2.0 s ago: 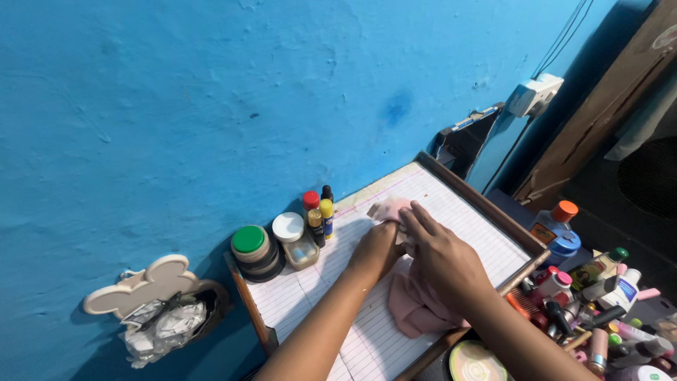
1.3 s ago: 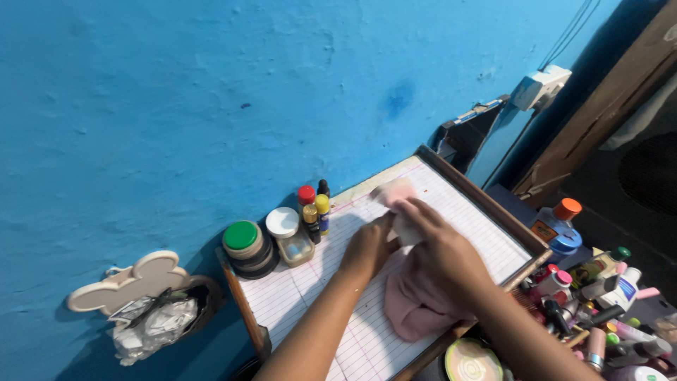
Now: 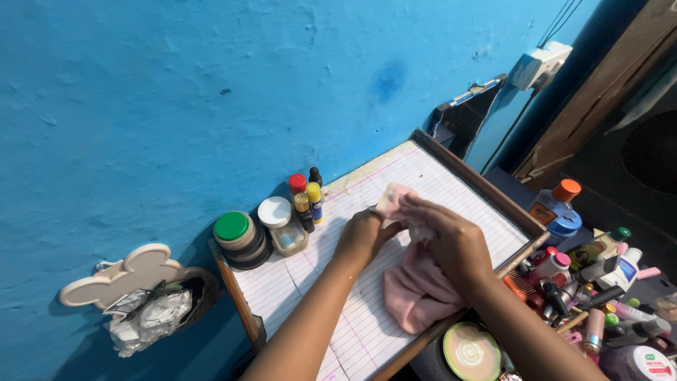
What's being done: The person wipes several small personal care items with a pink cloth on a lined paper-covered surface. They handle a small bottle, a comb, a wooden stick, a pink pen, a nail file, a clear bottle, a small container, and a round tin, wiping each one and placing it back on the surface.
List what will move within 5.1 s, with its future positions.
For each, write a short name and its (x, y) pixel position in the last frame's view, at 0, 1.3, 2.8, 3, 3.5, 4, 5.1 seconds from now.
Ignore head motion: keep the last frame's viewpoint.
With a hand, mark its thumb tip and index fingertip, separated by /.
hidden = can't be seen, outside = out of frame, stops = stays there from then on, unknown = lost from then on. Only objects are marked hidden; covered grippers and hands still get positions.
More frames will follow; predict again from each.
pink cloth: (417, 288) (353, 299) (353, 279) (362, 282) (383, 287) (366, 290) (356, 301)
small translucent bottle with blue cap: hidden (380, 210) (375, 189) (385, 186) (404, 207) (384, 192) (378, 200)
left hand: (404, 225)/(399, 213) (371, 192)/(385, 189) (363, 188)/(385, 182) (371, 190)/(390, 189) (405, 208)/(403, 190) (393, 197)/(385, 182) (355, 184)/(384, 184)
right hand: (414, 228)/(403, 209) (382, 203)/(389, 169) (380, 219)/(391, 183) (390, 212)/(391, 196) (432, 206)/(409, 222) (398, 225)/(398, 222) (381, 226)/(389, 187)

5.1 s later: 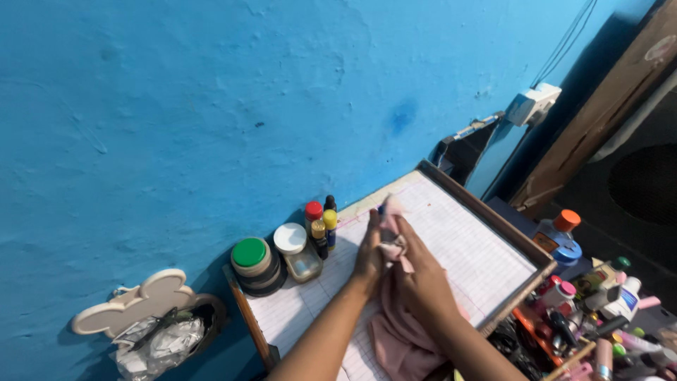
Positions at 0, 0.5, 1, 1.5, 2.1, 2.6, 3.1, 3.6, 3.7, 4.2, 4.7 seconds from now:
pink cloth: (402, 328) (407, 316) (401, 315) (404, 320) (433, 320) (419, 325) (458, 280) stops
small translucent bottle with blue cap: (387, 228) (384, 229) (400, 228) (406, 233) (421, 232) (418, 241) (407, 227) (345, 228) stops
left hand: (367, 212)/(391, 212) (364, 210)/(385, 213) (391, 216)/(399, 205) (399, 220)/(405, 209) (398, 217)/(406, 206) (412, 235)/(415, 216) (414, 219)/(404, 205) (348, 191)/(348, 186) (338, 193)/(339, 188) (345, 200)/(345, 199) (450, 223)/(447, 220)
right hand: (394, 253)/(401, 216) (423, 261)/(417, 241) (407, 244)/(392, 251) (427, 223)/(419, 218) (442, 231)/(421, 234) (437, 245)/(433, 265) (403, 242)/(410, 209) (340, 235)/(347, 209) (338, 236)/(343, 208) (356, 248)/(357, 207) (451, 263)/(440, 229)

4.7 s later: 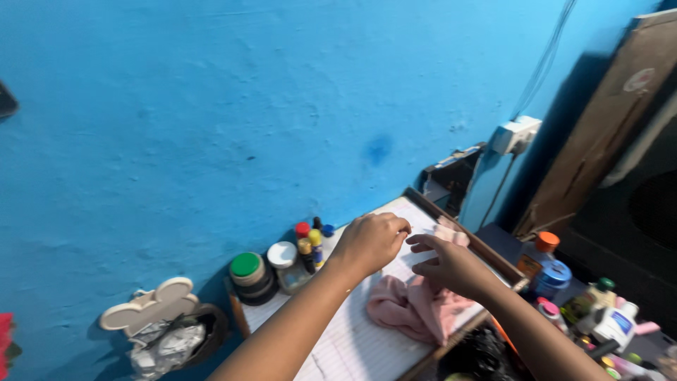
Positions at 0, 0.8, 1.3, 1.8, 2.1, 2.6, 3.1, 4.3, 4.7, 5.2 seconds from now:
thin wooden stick: outside outside outside outside outside outside outside outside outside (554, 378)
left hand: (406, 233)/(407, 232) (530, 335)/(533, 333) (529, 359)/(529, 359) (512, 342)/(511, 344) (514, 338)/(513, 333) (506, 334)/(507, 330) (485, 345)/(491, 336) (501, 360)/(490, 346) (480, 364)/(475, 348) (527, 356)/(511, 352)
right hand: (418, 272)/(409, 243) (570, 346)/(552, 321) (583, 380)/(566, 361) (571, 341)/(559, 323) (542, 344)/(531, 331) (562, 314)/(550, 300) (525, 352)/(513, 338) outside outside outside/(546, 372)

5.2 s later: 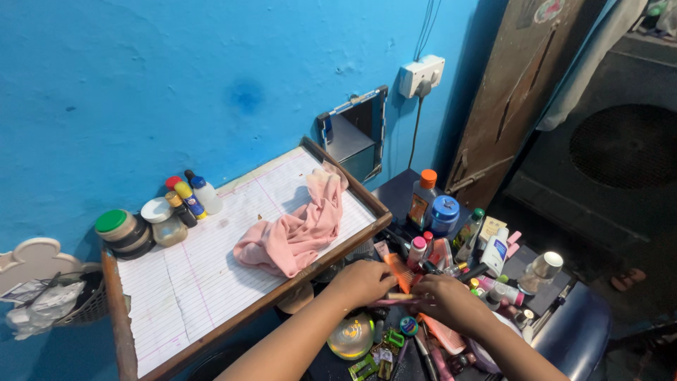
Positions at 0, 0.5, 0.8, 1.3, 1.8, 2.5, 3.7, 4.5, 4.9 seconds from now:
pink cloth: (296, 228) (296, 228) (296, 228) (299, 224) (251, 214) (281, 222) (274, 216) (241, 204) (268, 196)
thin wooden stick: (402, 296) (340, 246) (207, 234) (161, 235) (156, 219) (90, 206) (158, 164) (133, 206) (154, 199)
long flat pink nail file: (397, 303) (346, 251) (236, 245) (244, 256) stops
left hand: (395, 281)/(387, 280) (345, 238)/(344, 233) (216, 218)/(223, 218) (172, 223)/(181, 231) (195, 218)/(209, 221) (153, 200)/(172, 199) (205, 182)/(217, 200) (194, 209)/(204, 215) (192, 203)/(200, 214)
right hand: (416, 308)/(414, 294) (365, 258)/(368, 241) (244, 248)/(244, 230) (276, 245)/(276, 225) (226, 214)/(239, 199) (260, 208)/(273, 217) (261, 175)/(272, 181) (245, 200)/(234, 176) (273, 184)/(264, 162)

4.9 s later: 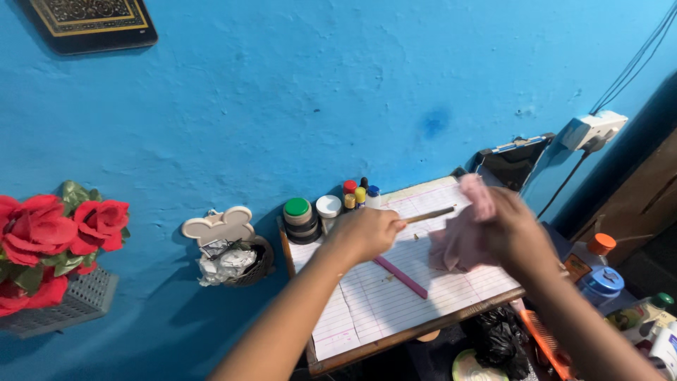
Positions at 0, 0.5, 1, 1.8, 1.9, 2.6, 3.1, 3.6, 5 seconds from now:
pink cloth: (465, 231) (476, 248) (415, 266) (428, 310) (427, 316) (502, 282) (501, 300) outside (539, 316)
thin wooden stick: (421, 217) (435, 226) (392, 169) (406, 179) (399, 184) (386, 203) (408, 261) (546, 322) (502, 204)
left hand: (402, 220)/(397, 231) (401, 234)/(408, 233) (401, 192)/(414, 184) (414, 198)/(417, 200) (413, 201)/(415, 201) (389, 229)/(385, 227) (399, 280)/(392, 276) (539, 340)/(519, 334) (487, 212)/(500, 200)
right hand: (478, 221)/(473, 198) (493, 210)/(490, 193) (414, 217)/(409, 184) (432, 223)/(415, 217) (427, 225)/(412, 231) (490, 202)/(492, 195) (464, 235)/(464, 224) (592, 305)/(576, 293) (508, 242)/(516, 240)

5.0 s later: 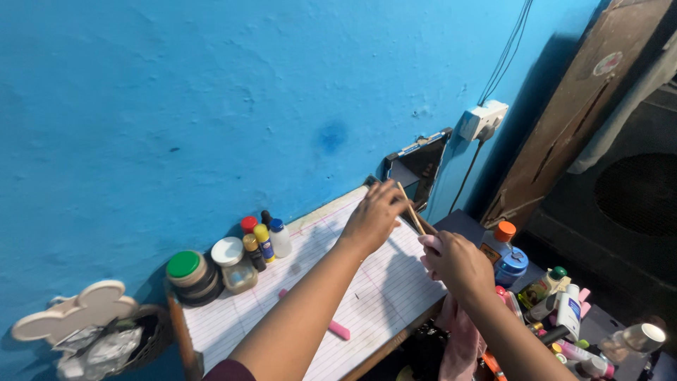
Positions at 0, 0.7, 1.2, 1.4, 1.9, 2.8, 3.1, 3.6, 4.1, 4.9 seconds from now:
pink cloth: (461, 328) (466, 300) (468, 297) (415, 322) (402, 331) (384, 334) (394, 320) (390, 324) (382, 328) (376, 328)
thin wooden stick: (413, 212) (397, 214) stops
long flat pink nail file: (319, 317) (319, 317) (319, 317) (320, 318) (294, 313) (295, 284) (300, 282) (297, 278) (295, 282) (290, 281)
left hand: (400, 222)/(410, 207) (393, 232)/(389, 209) (351, 261)/(355, 252) (311, 309)/(309, 292) (281, 333)/(274, 307) (284, 292)/(287, 282) (286, 295)/(288, 287) (285, 291)/(286, 284) stops
right hand: (423, 254)/(431, 248) (414, 240)/(418, 225) (394, 243)/(403, 219) (354, 256)/(370, 234) (322, 283)/(326, 264) (298, 308)/(280, 285) (331, 286)/(322, 274) (329, 276)/(322, 268) (314, 278)/(304, 268) (308, 292)/(297, 274)

